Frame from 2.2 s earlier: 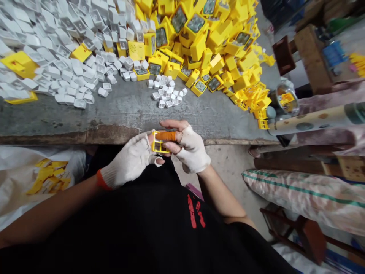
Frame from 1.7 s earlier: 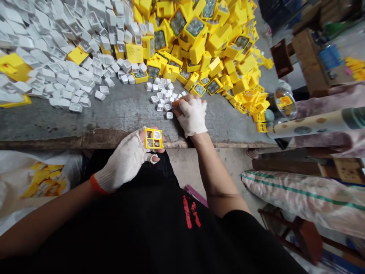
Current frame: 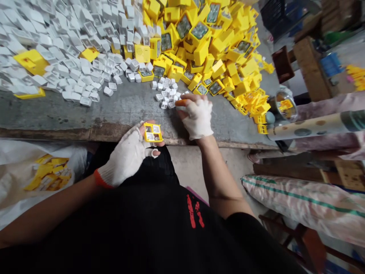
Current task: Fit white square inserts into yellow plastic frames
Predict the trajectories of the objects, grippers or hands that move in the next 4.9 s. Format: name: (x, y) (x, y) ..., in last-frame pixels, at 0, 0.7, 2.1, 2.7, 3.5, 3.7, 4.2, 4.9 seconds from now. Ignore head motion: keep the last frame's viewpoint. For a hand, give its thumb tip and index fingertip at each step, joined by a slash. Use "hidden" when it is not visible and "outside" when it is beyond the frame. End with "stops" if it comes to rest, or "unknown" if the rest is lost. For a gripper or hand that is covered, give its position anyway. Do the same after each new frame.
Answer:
yellow four-slot frame: (153, 132) (158, 141) (150, 135) (144, 130) (142, 132) (143, 133) (145, 130) (156, 136)
yellow box housing: hidden hidden hidden hidden hidden (152, 83) (161, 80) (184, 122)
white square insert: (156, 129) hidden hidden (146, 126) (145, 128) (146, 129) (147, 126) (160, 132)
white square insert: (150, 137) (155, 144) (147, 137) (141, 135) (140, 137) (141, 137) (142, 133) (152, 139)
white square insert: hidden (163, 144) (154, 138) (147, 134) (145, 137) (147, 137) (149, 134) (159, 140)
white square insert: hidden hidden (156, 123) (139, 125) (139, 128) (140, 129) (140, 125) (153, 131)
left hand: (146, 123)/(152, 124) (154, 130)/(159, 133) (142, 125)/(150, 126) (137, 121)/(141, 122) (137, 123)/(142, 123) (138, 126)/(140, 123) (141, 123)/(141, 124) (152, 125)/(157, 124)
right hand: (179, 110)/(174, 107) (165, 146)/(158, 150) (152, 126)/(152, 118) (149, 80)/(141, 72) (149, 91)/(149, 75) (152, 90)/(148, 73) (163, 84)/(155, 73) (183, 124)/(180, 109)

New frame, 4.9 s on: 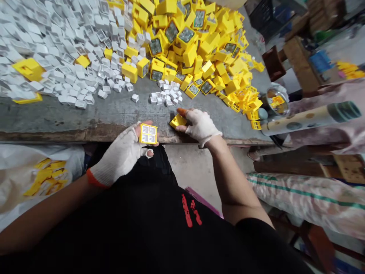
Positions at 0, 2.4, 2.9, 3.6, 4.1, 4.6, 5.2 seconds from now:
yellow four-slot frame: hidden hidden hidden (189, 112) (131, 140) (130, 168) (129, 134)
right hand: (177, 123)/(173, 109) (117, 130)/(108, 124) (231, 97)/(230, 95) (200, 106)/(198, 115) (171, 109)/(173, 105) (167, 108)/(167, 109) (132, 143)/(132, 141)

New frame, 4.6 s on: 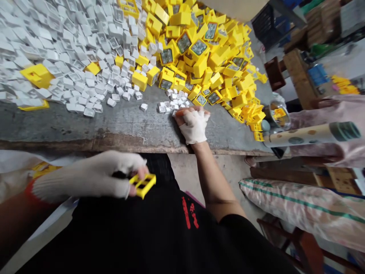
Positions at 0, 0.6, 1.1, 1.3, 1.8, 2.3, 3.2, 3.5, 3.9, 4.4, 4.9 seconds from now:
yellow four-slot frame: (143, 183) (142, 147) (130, 144) (125, 139) (124, 142) (117, 143) (118, 136) (115, 135) (130, 137) (163, 141) (158, 140)
yellow box housing: (200, 100) (200, 100) (200, 100) (200, 100) (200, 100) (200, 100) (200, 100) (200, 100) (200, 100) (200, 100) (210, 109)
white square insert: hidden (143, 151) (127, 148) (122, 143) (122, 147) (115, 148) (116, 142) (113, 141) (128, 142) (160, 145) (154, 143)
white square insert: (144, 107) (144, 107) (144, 107) (146, 109) (126, 136) (118, 137) (119, 132) (116, 130) (142, 134) (169, 137) (163, 137)
white square insert: hidden hidden hidden hidden hidden hidden (123, 140) (120, 139) (143, 142) (166, 146) (161, 144)
white square insert: hidden hidden hidden hidden hidden hidden hidden (118, 105) (136, 133) (161, 136) (155, 135)
left hand: (144, 179)/(144, 165) (137, 143)/(143, 135) (122, 135)/(134, 136) (120, 132)/(128, 132) (116, 135)/(124, 134) (107, 136)/(119, 135) (112, 130)/(119, 132) (110, 125)/(116, 130) (125, 130)/(129, 130) (164, 135)/(162, 134) (159, 136)/(158, 132)
right hand: (176, 117)/(175, 118) (146, 158)/(145, 154) (137, 144)/(133, 142) (149, 110)/(146, 108) (117, 138)/(134, 138) (129, 118)/(133, 115) (131, 115)/(132, 113) (122, 103)/(112, 99) (126, 138)/(132, 128) (170, 134)/(168, 124) (206, 115)/(204, 102)

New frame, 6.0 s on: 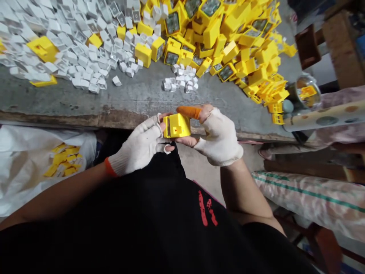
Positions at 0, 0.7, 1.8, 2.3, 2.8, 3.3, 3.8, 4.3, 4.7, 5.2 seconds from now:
yellow four-slot frame: (168, 127) (163, 138) hidden hidden hidden hidden hidden hidden hidden hidden
yellow four-slot frame: hidden hidden hidden hidden (265, 92) (149, 112) (158, 117) (164, 122) (162, 120) (166, 117)
yellow box housing: (180, 126) (165, 128) hidden hidden hidden hidden hidden hidden hidden hidden
white square insert: hidden hidden hidden hidden hidden hidden (180, 110) (177, 115) (165, 117) (168, 113)
left hand: (171, 122)/(170, 117) (171, 135)/(166, 120) unknown
right hand: (173, 141)/(178, 119) (168, 136)/(167, 121) (50, 169)/(39, 161) (254, 84)/(255, 85) (248, 86)/(247, 90) (187, 97)/(187, 96) (187, 102)/(185, 101) (174, 118)/(173, 115) (192, 105)/(186, 99) (181, 109)/(179, 108)

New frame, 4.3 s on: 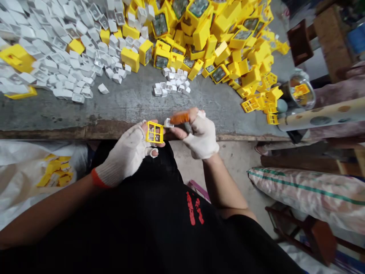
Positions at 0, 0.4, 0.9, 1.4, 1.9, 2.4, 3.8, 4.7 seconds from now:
yellow four-slot frame: (155, 132) (152, 132) (156, 127) (144, 135) (137, 127) (138, 141) (127, 143) (135, 135)
yellow box housing: (130, 59) (130, 59) (130, 59) (130, 59) (130, 59) (130, 59) (130, 59) (165, 122)
white square insert: (169, 123) (155, 128) (158, 123) (149, 123) (141, 123) hidden hidden (140, 131)
white square insert: hidden hidden (170, 118) (153, 125) (135, 132) (136, 144) hidden (131, 139)
left hand: (153, 124)/(155, 126) (151, 123)/(150, 125) (150, 121)/(151, 117) (142, 125)/(142, 124) (129, 118)/(132, 118) (135, 132)/(137, 134) (122, 130)/(125, 133) (126, 124)/(134, 127)
right hand: (166, 127)/(165, 123) (183, 112)/(177, 106) (171, 119)/(169, 117) (151, 137)/(146, 135) (156, 104)/(154, 103) (145, 157)/(140, 149) (133, 140)/(115, 139) (164, 125)/(160, 113)

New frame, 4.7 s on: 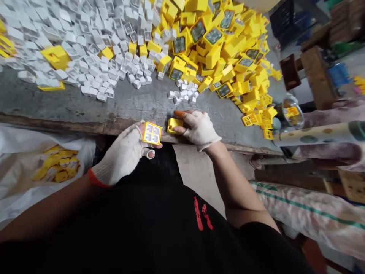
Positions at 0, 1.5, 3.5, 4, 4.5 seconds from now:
yellow four-slot frame: (152, 133) (165, 152) hidden hidden hidden
yellow box housing: (175, 126) (180, 152) hidden hidden hidden
left hand: (145, 122)/(151, 125) (171, 148)/(171, 139) unknown
right hand: (174, 128)/(171, 117) (175, 168)/(171, 138) unknown

